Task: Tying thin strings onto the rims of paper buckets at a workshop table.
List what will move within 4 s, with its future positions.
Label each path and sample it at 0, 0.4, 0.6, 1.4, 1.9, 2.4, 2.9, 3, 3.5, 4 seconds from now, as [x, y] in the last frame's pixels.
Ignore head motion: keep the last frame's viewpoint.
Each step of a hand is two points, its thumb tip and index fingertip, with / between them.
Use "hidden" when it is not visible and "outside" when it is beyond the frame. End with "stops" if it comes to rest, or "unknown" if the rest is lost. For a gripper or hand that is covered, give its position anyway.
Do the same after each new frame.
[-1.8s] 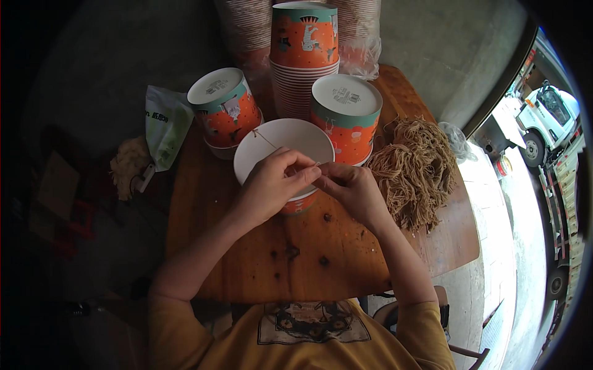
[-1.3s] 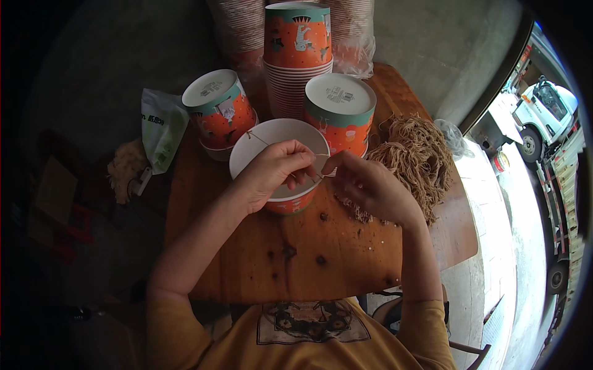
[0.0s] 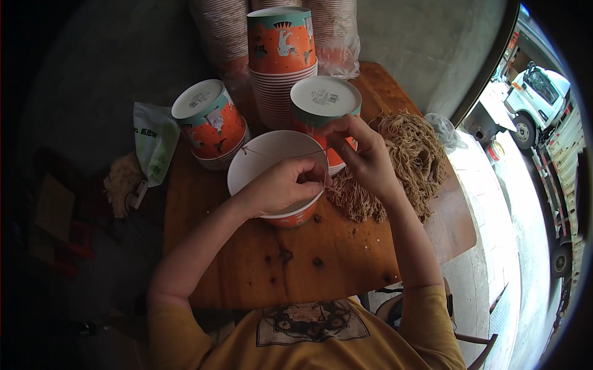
orange and teal paper bucket: [278, 177] [283, 179] [286, 179] [287, 182] [292, 185] [292, 184] [289, 184] [288, 185] [290, 190] [292, 192]
thin tan string: [304, 155] [320, 161] [324, 159] [329, 173] [287, 175] [285, 175] [290, 174] [288, 175] [277, 179] [278, 182]
left hand: [322, 189]/[327, 185] [331, 192]/[333, 187] [333, 196]/[335, 191] [334, 193]/[335, 189] [337, 201]/[341, 197] [335, 197]/[337, 190] [343, 203]/[338, 200] [343, 200]/[339, 200] [335, 204]/[337, 198] [329, 208]/[328, 192]
right hand: [332, 140]/[327, 134] [319, 146]/[315, 139] [329, 146]/[327, 137] [327, 207]/[336, 206] [355, 192]/[352, 196] [351, 196]/[349, 198] [356, 200]/[352, 201] [353, 203]/[350, 203] [345, 211]/[351, 201] [343, 205]/[347, 194]

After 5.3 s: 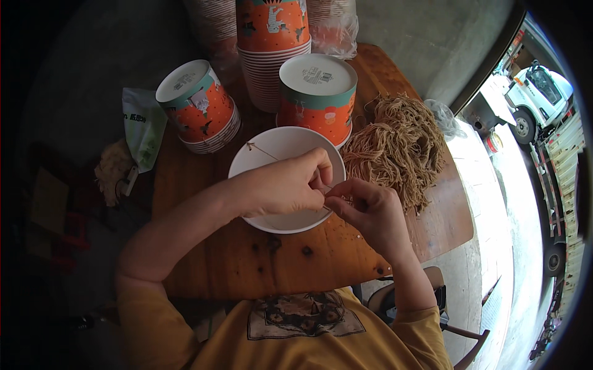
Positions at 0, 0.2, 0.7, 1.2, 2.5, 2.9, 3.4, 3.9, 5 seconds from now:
thin tan string: [275, 158] [273, 160] [277, 163] [286, 168] [284, 167] [284, 166] [288, 169] [288, 170] [297, 173]
left hand: [320, 205]/[324, 186] [319, 200]/[320, 184] [321, 197]/[326, 196] [322, 213]/[323, 208] [324, 207]/[323, 192] [316, 206]/[324, 186] [318, 207]/[323, 200] [324, 202]/[325, 208] [333, 213]/[340, 203]
right hand: [330, 203]/[335, 198] [330, 203]/[335, 203] [333, 201]/[335, 202] [331, 208]/[335, 208] [334, 208]/[338, 208] [334, 204]/[336, 206] [331, 209]/[335, 209] [342, 209]/[339, 210] [345, 204]/[340, 206]

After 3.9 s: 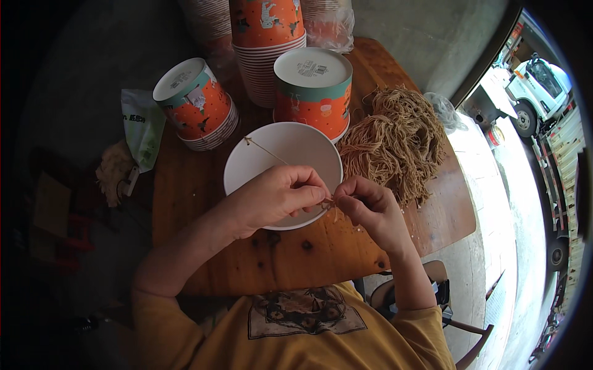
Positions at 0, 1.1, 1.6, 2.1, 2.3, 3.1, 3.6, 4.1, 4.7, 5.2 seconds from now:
thin tan string: [284, 163] [294, 166] [292, 163] [301, 156] [298, 161] [287, 164] [292, 164] [301, 169] [302, 170] [304, 165]
left hand: [322, 194]/[323, 200] [331, 206]/[337, 195] [331, 202]/[326, 199] [324, 204]/[324, 199] [330, 207]/[328, 199] [325, 198]/[329, 188] [326, 214]/[323, 200] [321, 221]/[318, 212] [317, 222]/[321, 215] [321, 209]/[324, 204]

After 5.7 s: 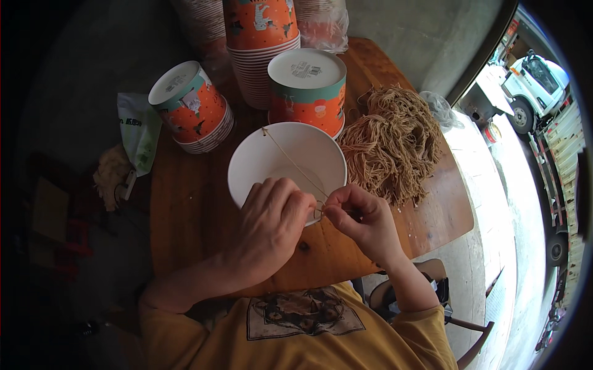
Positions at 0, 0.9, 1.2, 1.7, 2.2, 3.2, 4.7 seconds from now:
left hand: [301, 211]/[306, 206] [309, 222]/[317, 203] [312, 220]/[319, 200] [314, 218]/[315, 207] [312, 218]/[311, 209] [319, 198]/[320, 205] [320, 208]/[317, 198]
right hand: [329, 210]/[330, 211] [325, 215]/[332, 210] [325, 218]/[330, 213] [325, 217]/[331, 213] [323, 219]/[330, 213] [329, 212]/[335, 202] [345, 199]/[339, 204]

